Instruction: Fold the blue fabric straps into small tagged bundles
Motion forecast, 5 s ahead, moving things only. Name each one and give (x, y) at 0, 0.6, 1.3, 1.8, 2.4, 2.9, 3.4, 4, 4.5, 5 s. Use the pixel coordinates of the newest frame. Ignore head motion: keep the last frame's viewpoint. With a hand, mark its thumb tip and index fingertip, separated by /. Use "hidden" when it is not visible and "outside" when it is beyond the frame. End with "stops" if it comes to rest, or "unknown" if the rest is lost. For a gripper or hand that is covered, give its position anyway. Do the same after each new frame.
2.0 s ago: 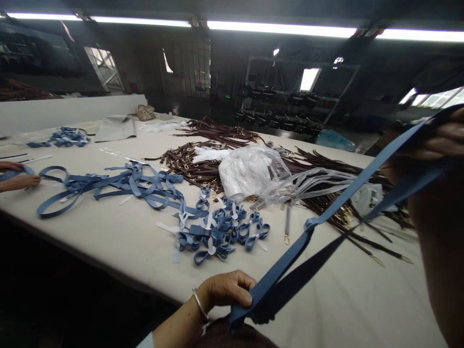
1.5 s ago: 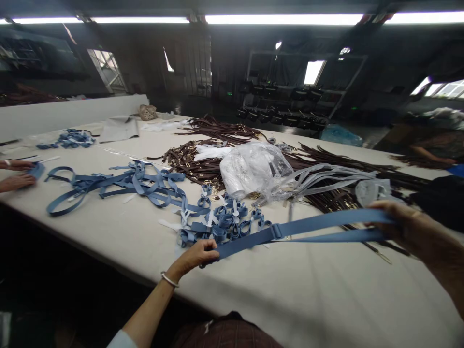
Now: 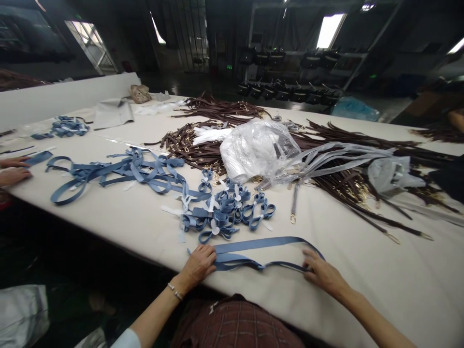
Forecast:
blue fabric strap: (260, 253) (259, 251) (259, 257) (244, 273) (235, 264) (239, 264) (229, 260) (231, 255) (227, 265) (211, 261)
left hand: (214, 266)/(215, 262) (221, 255)/(221, 254) (236, 258)/(238, 256) (260, 279)/(265, 278) (244, 262)/(251, 256) (229, 269)/(232, 261) (222, 270)/(227, 257) (225, 282)/(232, 272) (228, 277)/(226, 269) (204, 266)/(204, 263)
right hand: (310, 273)/(305, 270) (282, 259)/(280, 261) (290, 254)/(288, 260) (279, 253)/(273, 254) (270, 273)/(258, 263) (256, 270)/(248, 263) (224, 292)/(224, 290) (232, 273)/(231, 269) (231, 267)/(229, 269) (213, 247)/(214, 249)

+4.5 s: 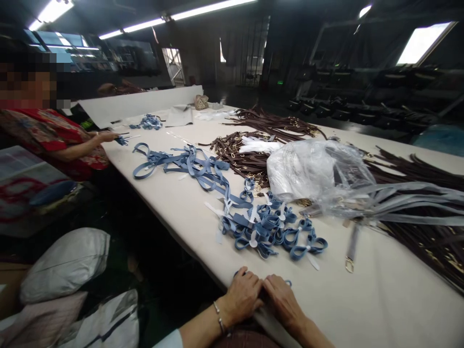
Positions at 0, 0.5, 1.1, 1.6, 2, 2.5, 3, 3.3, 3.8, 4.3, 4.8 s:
blue fabric strap: (261, 284) (246, 272) (189, 235) (197, 216) (201, 212) (200, 202) (209, 190) (218, 200) (216, 206) (208, 211) (207, 214)
white paper tag: hidden hidden hidden hidden hidden (236, 215) (229, 211) (226, 212) (219, 218) (208, 215) (206, 220)
left hand: (262, 298)/(260, 288) (237, 274)/(238, 271) (192, 228)/(193, 231) (199, 210)/(199, 213) (205, 207)/(203, 210) (204, 197)/(201, 200) (213, 188)/(215, 189) (216, 194)/(219, 195) (213, 201)/(218, 202) (205, 210)/(212, 203) (204, 215)/(205, 213)
right hand: (266, 289)/(263, 290) (251, 259)/(250, 261) (225, 216)/(227, 216) unknown

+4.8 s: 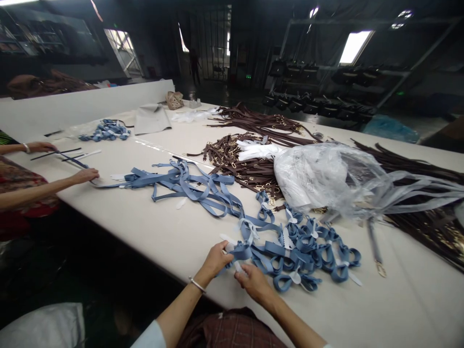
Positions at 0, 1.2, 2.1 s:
white paper tag: (238, 266) (230, 248) (228, 240)
left hand: (231, 258)/(232, 254) (226, 246)/(228, 248) (226, 248)/(229, 247)
right hand: (234, 273)/(239, 278) (233, 254)/(233, 254) (235, 244)/(232, 240)

